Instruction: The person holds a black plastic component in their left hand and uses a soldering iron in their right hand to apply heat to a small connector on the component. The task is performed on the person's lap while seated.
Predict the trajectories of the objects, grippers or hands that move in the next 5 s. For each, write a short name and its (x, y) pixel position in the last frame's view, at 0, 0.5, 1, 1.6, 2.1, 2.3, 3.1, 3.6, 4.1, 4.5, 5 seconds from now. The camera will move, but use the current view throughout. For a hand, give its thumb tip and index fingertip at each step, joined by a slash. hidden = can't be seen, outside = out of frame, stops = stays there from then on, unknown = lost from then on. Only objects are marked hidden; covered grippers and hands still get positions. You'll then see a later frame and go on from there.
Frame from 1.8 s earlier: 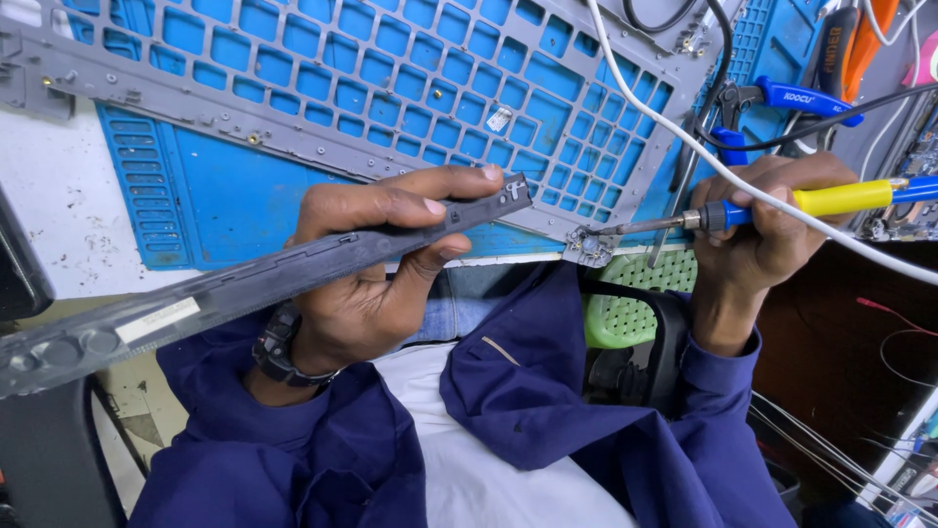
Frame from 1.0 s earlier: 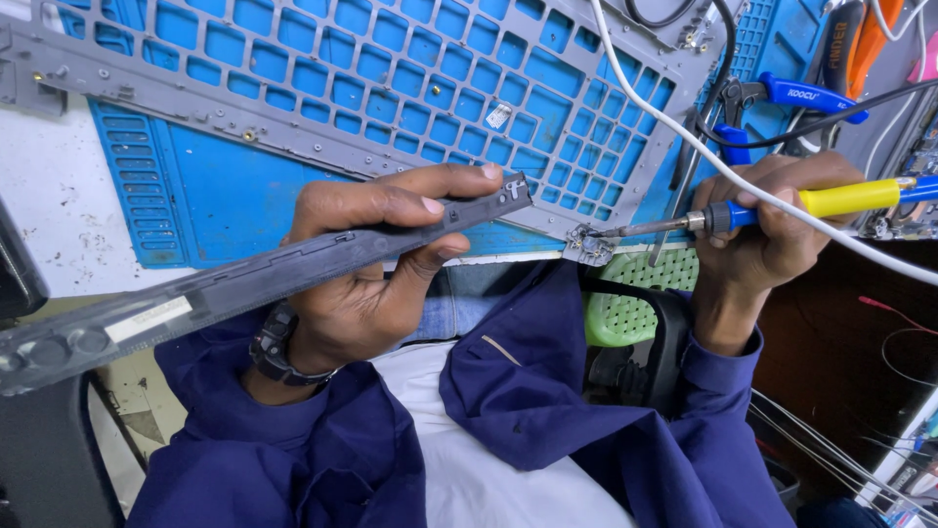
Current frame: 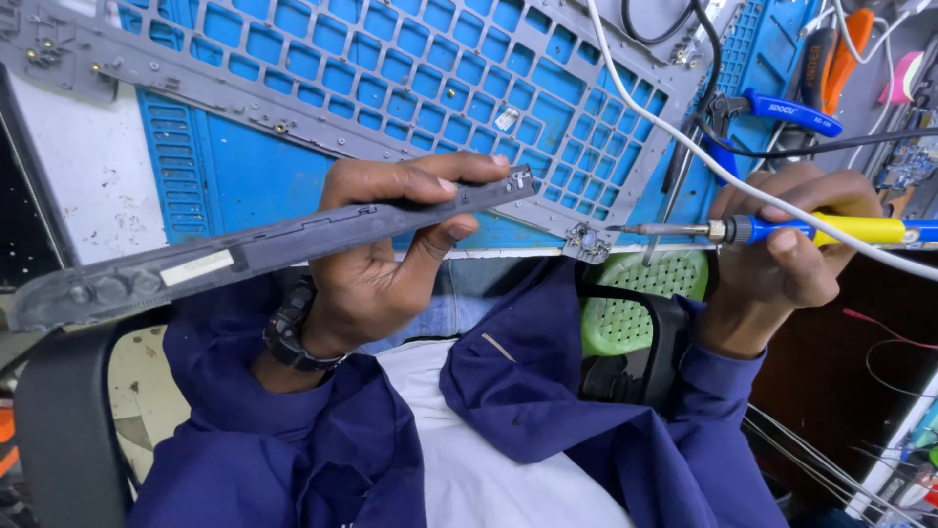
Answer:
long black plastic strip: (290, 242) (321, 239) (326, 236) (303, 247) stops
blue and yellow soldering iron: (799, 230) (801, 245) (745, 142) (740, 141) (737, 144) (736, 145) (738, 147) (742, 149) (740, 151) (740, 151) (771, 152)
right hand: (776, 229)/(778, 214) (755, 251)/(759, 234) (732, 135)/(720, 143) (727, 139)/(722, 145) (724, 148)/(724, 149) (722, 152)/(720, 153) (722, 155)/(724, 154) (732, 150)/(728, 153) (727, 156)/(726, 154) (729, 158)/(727, 156) (767, 139)/(761, 138)

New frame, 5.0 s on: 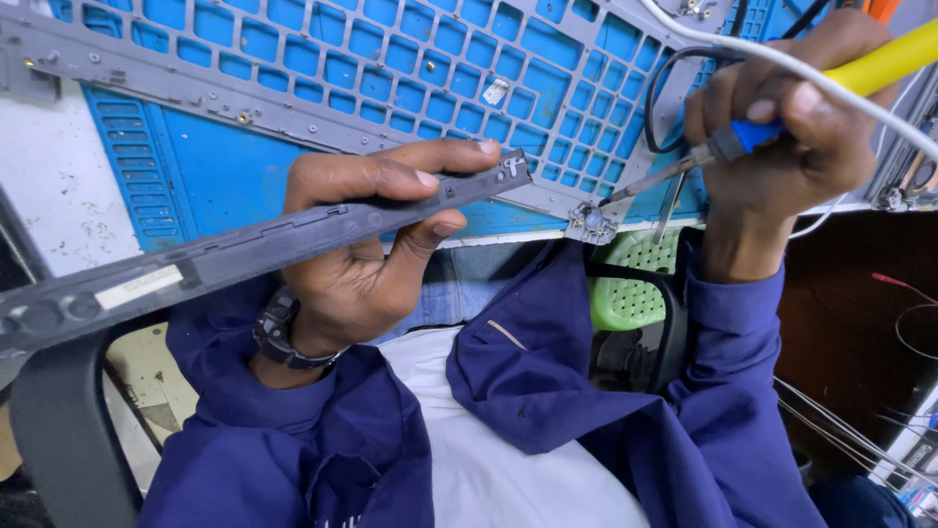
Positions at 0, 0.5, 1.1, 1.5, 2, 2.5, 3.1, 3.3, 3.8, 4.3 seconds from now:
long black plastic strip: (262, 248) (297, 240) (344, 224) (338, 224) (315, 235) (301, 237) (301, 239) (302, 241) (288, 245) (280, 250)
blue and yellow soldering iron: (794, 111) (796, 246) (771, 245) (785, 250) (777, 295) (745, 313) (747, 327) (750, 317) (761, 281) (759, 266)
left hand: (451, 219)/(414, 184) (465, 221)/(420, 191) (485, 209)/(426, 182) (480, 213)/(426, 182) (470, 216)/(423, 184) (466, 219)/(420, 187) (468, 222)/(423, 187) (468, 222)/(423, 187) (459, 222)/(421, 191) (458, 226)/(419, 194)
right hand: (789, 96)/(782, 95) (766, 237)/(781, 226) (734, 227)/(733, 219) (754, 232)/(753, 224) (768, 292)/(749, 266) (700, 287)/(714, 285) (696, 302)/(714, 303) (705, 293)/(718, 293) (734, 262)/(740, 261) (734, 254)/(738, 250)

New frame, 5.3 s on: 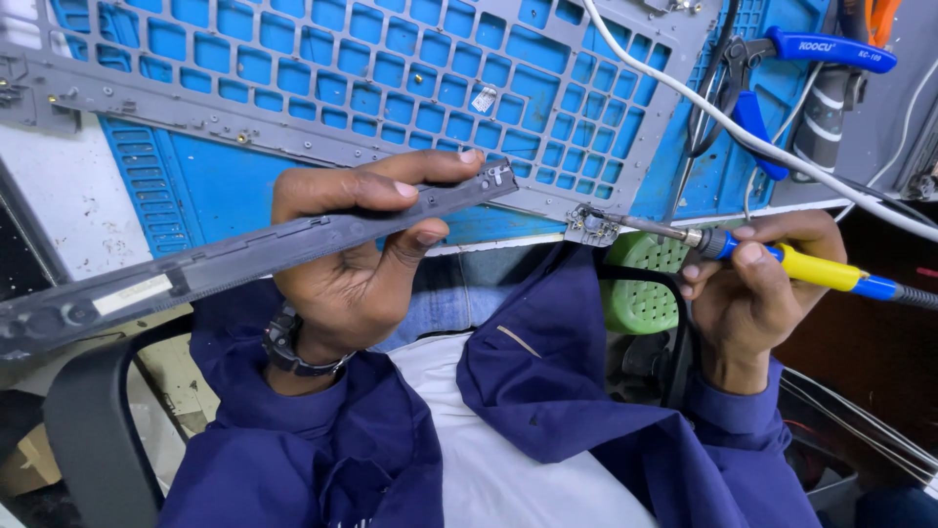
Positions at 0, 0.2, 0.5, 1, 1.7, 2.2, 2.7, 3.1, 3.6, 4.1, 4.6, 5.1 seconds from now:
long black plastic strip: (258, 252) (258, 252) (257, 254) (254, 253) (254, 254) (253, 254) (251, 253) (251, 253) (279, 246) (286, 244) (266, 245) (257, 246)
blue and yellow soldering iron: (777, 260) (775, 257) (782, 260) (782, 265) (779, 268) (774, 267) (776, 277) (786, 273) (781, 245) (778, 247) (812, 229) (809, 203)
right hand: (745, 244)/(753, 240) (744, 239)/(753, 239) (748, 244)/(754, 239) (746, 246)/(753, 245) (741, 249)/(750, 248) (736, 247)/(747, 247) (739, 255)/(752, 252) (761, 260)/(761, 251) (734, 248)/(746, 231) (730, 252)/(738, 235) (761, 242)/(766, 221) (783, 221)/(767, 193)

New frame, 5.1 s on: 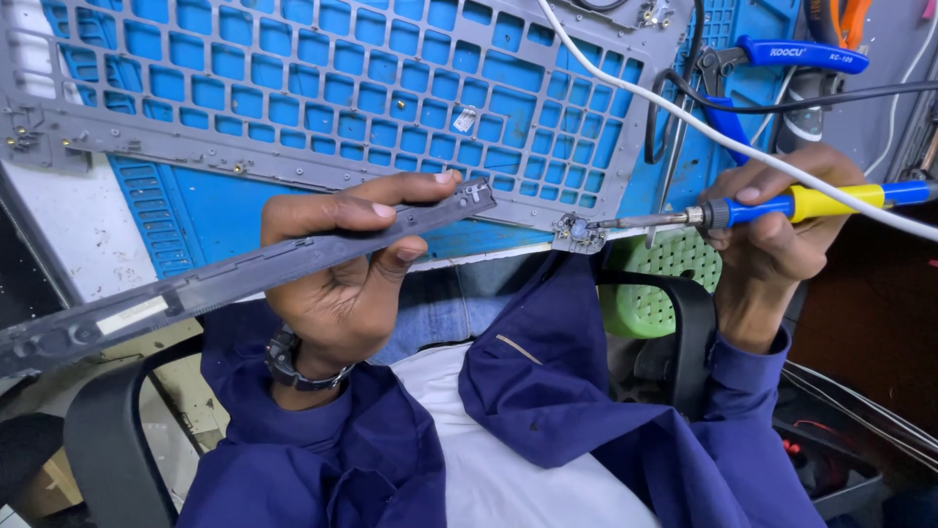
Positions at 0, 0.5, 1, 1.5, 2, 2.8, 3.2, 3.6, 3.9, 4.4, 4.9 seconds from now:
blue and yellow soldering iron: (787, 205) (772, 212) (772, 209) (770, 206) (767, 207) (765, 200) (770, 199) (808, 276) (756, 315) (737, 317) (756, 307)
right hand: (763, 224)/(746, 197) (724, 215)/(736, 204) (727, 211)/(736, 199) (728, 205)/(739, 194) (727, 205)/(735, 196) (737, 194)/(746, 186) (745, 186)/(721, 200) (760, 269)/(786, 249) (709, 296)/(728, 283) (686, 300)/(717, 289) (708, 286)/(732, 274)

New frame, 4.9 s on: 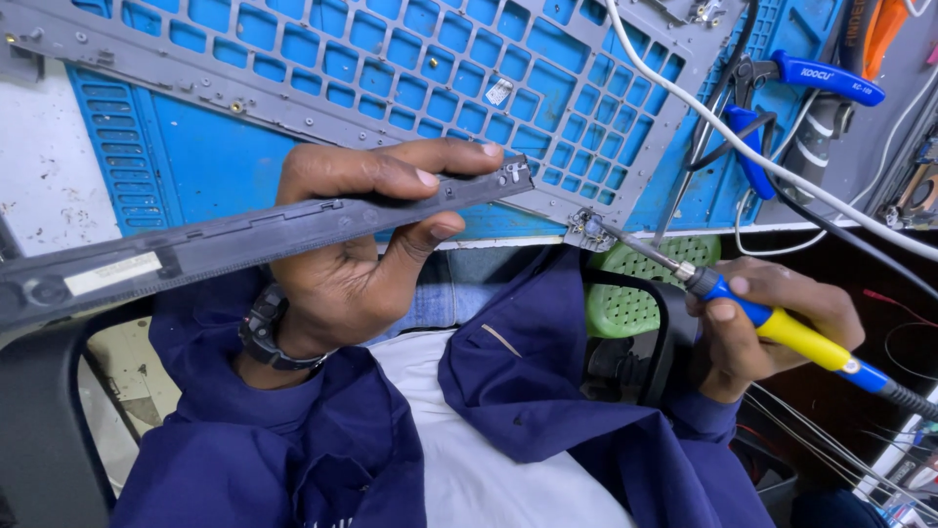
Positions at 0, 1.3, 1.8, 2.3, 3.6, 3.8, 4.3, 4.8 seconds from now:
long black plastic strip: (256, 239) (256, 260) (249, 261) (247, 245) (391, 306) (439, 311) (450, 314) (448, 316)
blue and yellow soldering iron: (765, 321) (685, 368) (676, 371) (935, 278) (758, 79) (753, 81) (774, 83) (801, 84)
left hand: (447, 222)/(422, 182) (448, 232)/(426, 199) (443, 235)/(418, 198) (446, 230)/(417, 193) (509, 263)/(518, 232) (516, 250)/(522, 222) (506, 230)/(522, 217) (507, 236)/(520, 217)
right hand: (721, 296)/(744, 286) (660, 343)/(671, 329) (651, 344)/(662, 335) (914, 304)/(872, 272) (730, 66)/(726, 75) (724, 72)/(724, 78) (748, 65)/(750, 75) (776, 68)/(762, 87)

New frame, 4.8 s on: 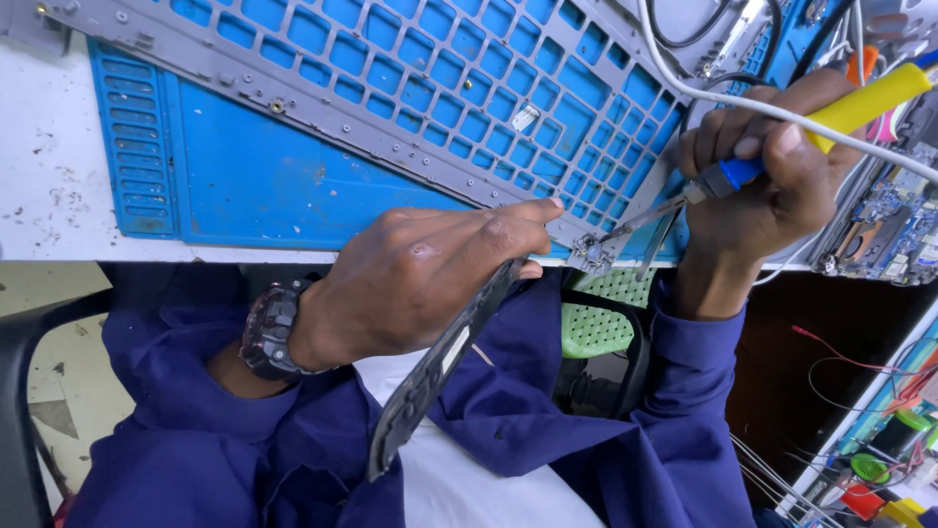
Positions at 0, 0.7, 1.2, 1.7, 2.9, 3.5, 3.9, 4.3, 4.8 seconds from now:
long black plastic strip: (462, 330) (456, 329) (457, 327) (466, 328) (427, 305) (439, 295) (448, 290) (458, 288) (463, 283)
blue and yellow soldering iron: (788, 145) (761, 143) (810, 168) (777, 204) (805, 298) (748, 325) (751, 341) (733, 350) (728, 351)
left hand: (525, 256)/(541, 239) (528, 258)/(543, 240) (513, 249)/(542, 236) (519, 252)/(545, 237) (534, 266)/(539, 237) (556, 270)/(552, 239) stops
right hand: (770, 129)/(753, 143) (746, 123)/(744, 132) (800, 140)/(787, 156) (764, 179)/(764, 185) (783, 271)/(778, 274) (726, 299)/(719, 298) (726, 302)/(717, 318) (685, 321)/(717, 314) (689, 320)/(703, 321)

